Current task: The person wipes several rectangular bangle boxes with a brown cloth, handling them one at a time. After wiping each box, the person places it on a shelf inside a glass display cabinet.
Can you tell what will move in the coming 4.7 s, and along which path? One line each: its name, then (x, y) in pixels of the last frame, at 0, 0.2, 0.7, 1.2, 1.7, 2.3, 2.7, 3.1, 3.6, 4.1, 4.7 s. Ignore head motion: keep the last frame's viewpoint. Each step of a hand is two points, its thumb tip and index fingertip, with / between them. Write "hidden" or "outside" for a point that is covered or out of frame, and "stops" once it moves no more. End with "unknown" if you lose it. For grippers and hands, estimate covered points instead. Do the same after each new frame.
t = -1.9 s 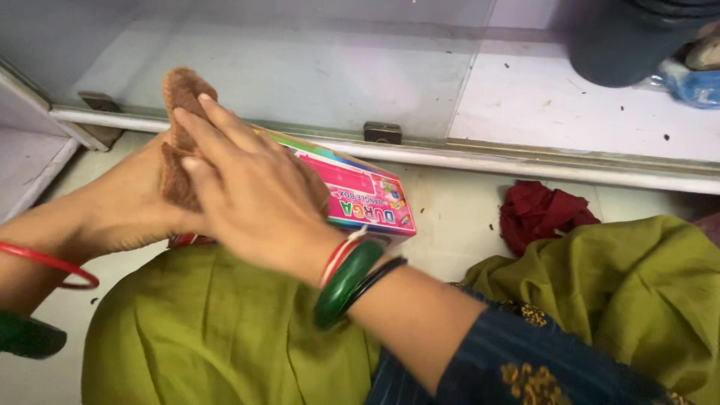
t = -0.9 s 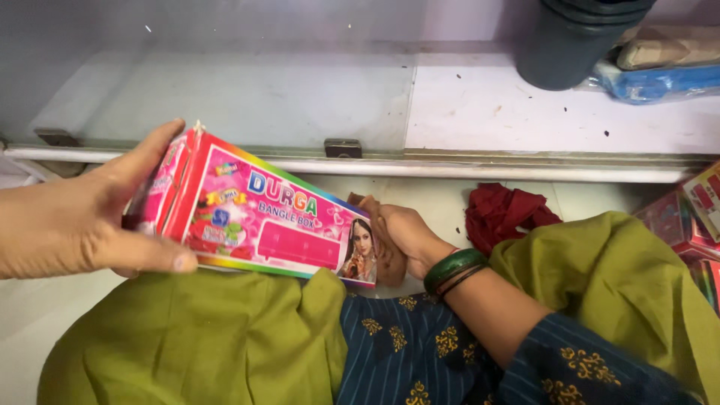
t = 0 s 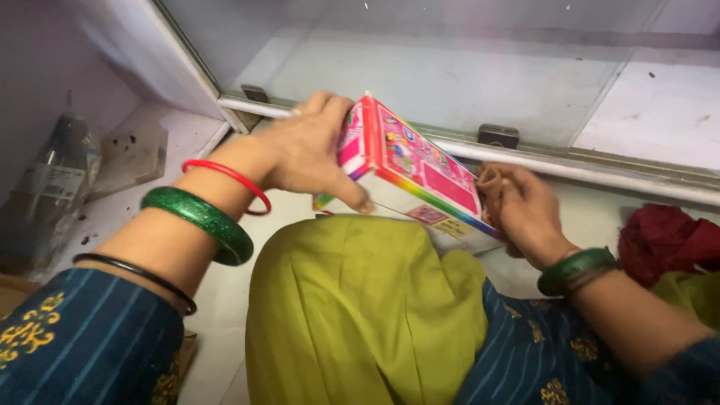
pink Durga bangle box: (411, 180) (397, 171) (398, 167) (408, 173) (386, 166) (427, 171) (431, 150) (442, 147) (467, 153) (436, 171) (443, 186)
brown cloth: (493, 194) (454, 130) (448, 146) (509, 184) (409, 146) (528, 217) (479, 121) (465, 101) (402, 59) (529, 222) (545, 220)
left hand: (364, 215)/(350, 107) (370, 205)/(357, 88) (356, 201)/(353, 88) (360, 188)/(353, 86) (356, 189)/(351, 95) (392, 184)/(371, 78) (404, 185)/(387, 76) (405, 186)/(395, 72) (396, 190)/(403, 106) (374, 204)/(372, 86) (393, 203)/(381, 120)
right hand: (503, 178)/(487, 172) (461, 147)/(463, 109) (462, 169)/(445, 135) (540, 148)/(540, 133) (416, 138)/(406, 113) (526, 177)/(515, 178) (497, 114)/(479, 95) (484, 132)/(465, 98) (423, 116)/(404, 80) (536, 189)/(528, 167) (542, 179)/(518, 182)

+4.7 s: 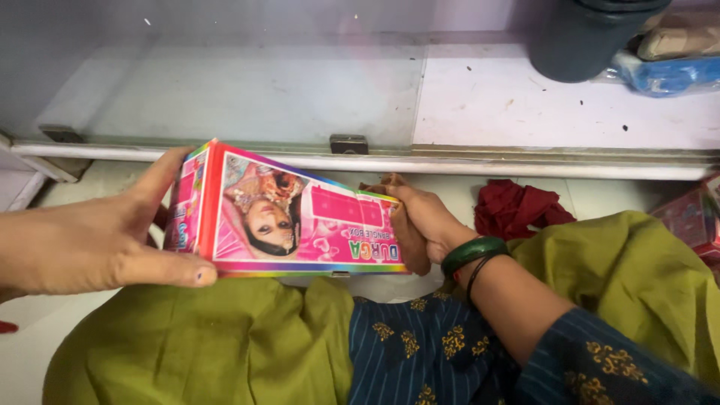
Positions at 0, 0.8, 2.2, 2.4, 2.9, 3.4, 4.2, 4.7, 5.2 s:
pink Durga bangle box: (292, 219) (231, 216) (261, 185) (241, 198) (244, 197) (235, 222) (256, 216) (238, 184) (253, 222)
brown cloth: (405, 225) (242, 156) (378, 200) (383, 219) (307, 141) (101, 144) (313, 97) (313, 181) (391, 225)
left hand: (217, 266)/(199, 164) (225, 261)/(178, 137) (234, 205)/(135, 80) (229, 223)/(193, 67) (229, 191)/(156, 83) (226, 194)/(231, 134) (257, 149)/(260, 90) (235, 197)/(221, 95) (258, 171)/(224, 72)
right hand: (391, 187)/(374, 192) (274, 167)/(252, 132) (396, 200)/(388, 185) (397, 183)/(384, 180) (121, 73)/(122, 44) (140, 162)/(89, 132) (178, 125)/(145, 100) (267, 53)/(260, 39) (366, 134)/(358, 132)

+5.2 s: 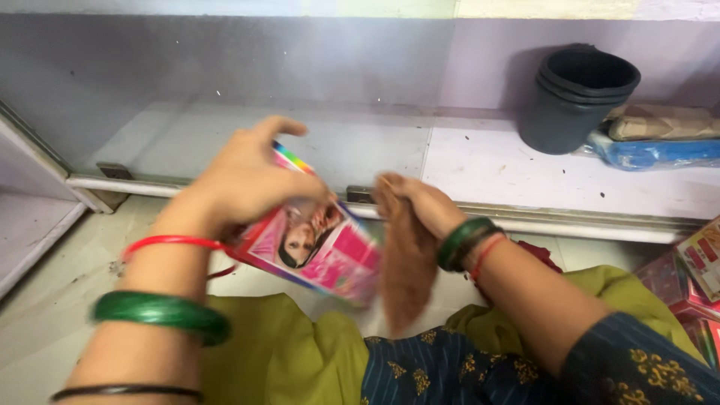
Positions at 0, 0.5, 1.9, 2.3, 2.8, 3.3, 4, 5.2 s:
pink Durga bangle box: (309, 236) (378, 228) (397, 242) (406, 254) (455, 226) hidden hidden hidden
brown cloth: (405, 259) (512, 232) (431, 205) (414, 210) (568, 196) hidden hidden hidden
left hand: (324, 197)/(302, 130) (273, 190)/(280, 162) (405, 237)/(401, 145) (412, 232)/(426, 172) (473, 201)/(453, 114) unknown
right hand: (391, 182)/(383, 181) (494, 179)/(467, 188) (434, 173)/(402, 145) (411, 181)/(372, 156) (550, 142)/(547, 131) unknown

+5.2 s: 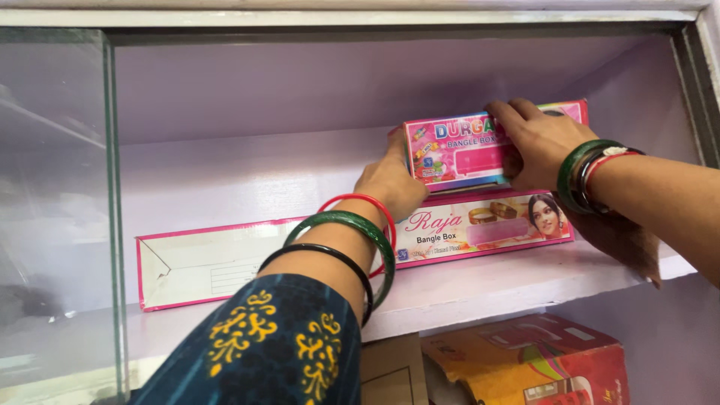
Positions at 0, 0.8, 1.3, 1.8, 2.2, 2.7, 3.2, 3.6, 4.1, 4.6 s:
pink Durga bangle box: (489, 146) (470, 169) (474, 162) (472, 165) (483, 168) (501, 230) hidden hidden hidden hidden
brown cloth: (619, 236) (501, 205) (524, 224) (552, 236) (556, 226) outside outside outside outside outside
left hand: (417, 193)/(397, 127) (455, 213)/(410, 162) (449, 226)/(417, 169) (451, 241)/(415, 177) (464, 215)/(436, 182) (614, 349)/(626, 313) outside outside outside unknown
right hand: (515, 175)/(492, 107) (491, 210)/(501, 169) (497, 221)/(489, 166) (508, 226)/(533, 194) (521, 207)/(535, 202) (688, 312)/(686, 283) outside outside outside outside

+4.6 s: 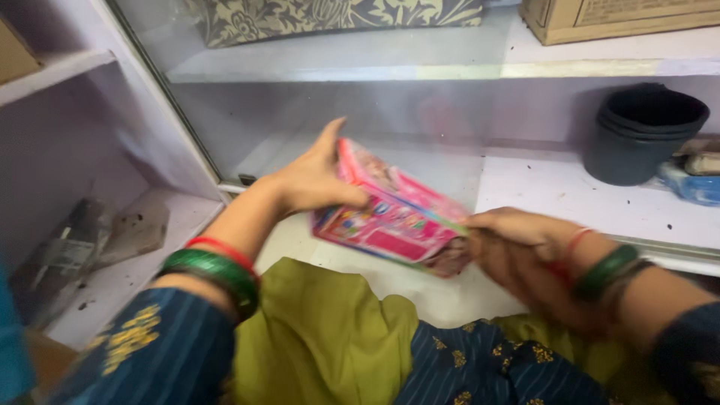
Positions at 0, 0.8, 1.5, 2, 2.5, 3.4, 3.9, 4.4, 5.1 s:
pink Durga bangle box: (394, 214) (316, 258) (297, 259) (306, 245) (303, 251) (331, 234) (318, 244) (314, 251) (325, 249)
brown cloth: (529, 276) (296, 202) (280, 194) (375, 252) (290, 216) (389, 222) (342, 215) (303, 189) (400, 283)
left hand: (362, 207)/(343, 121) (318, 251)/(299, 199) (284, 254)/(283, 193) (277, 256)/(275, 198) (289, 243)/(275, 199) (304, 249)/(296, 182) (299, 260)/(289, 179) (298, 255)/(285, 184) (306, 227)/(270, 176)
right hand: (466, 221)/(464, 238) (308, 200)/(292, 180) (283, 202)/(277, 184) (371, 249)/(366, 235) (307, 233)/(300, 208) (393, 205)/(386, 200) (344, 210)/(334, 198) (315, 196)/(302, 178) (401, 254)/(391, 257)

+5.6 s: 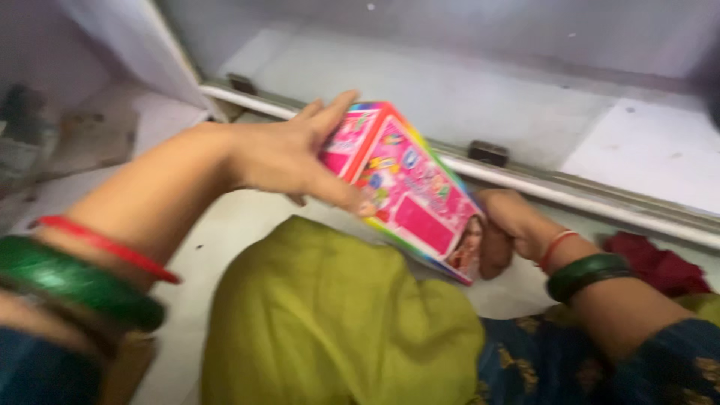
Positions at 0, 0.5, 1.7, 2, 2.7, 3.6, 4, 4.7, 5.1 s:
pink Durga bangle box: (399, 191) (387, 200) (361, 188) (371, 205) (378, 189) (487, 210) (503, 213) (453, 198) (423, 159)
brown cloth: (493, 245) (474, 192) (398, 154) (469, 232) (403, 131) (464, 164) (523, 102) (550, 243) (480, 283)
left hand: (361, 212)/(343, 90) (348, 229)/(341, 106) (337, 212)/(326, 114) (346, 151)/(291, 106) (362, 163)/(329, 143) (487, 202)/(490, 154) (488, 214)/(466, 115) (452, 212)/(430, 160) (390, 157)/(409, 146)
right hand: (470, 198)/(461, 210) (489, 177)/(480, 171) (415, 175)/(401, 144) (485, 204)/(473, 198) (419, 157)/(398, 123) (511, 149)/(453, 130) (556, 114)/(509, 87) (574, 201)/(541, 178) (592, 173)/(512, 177)

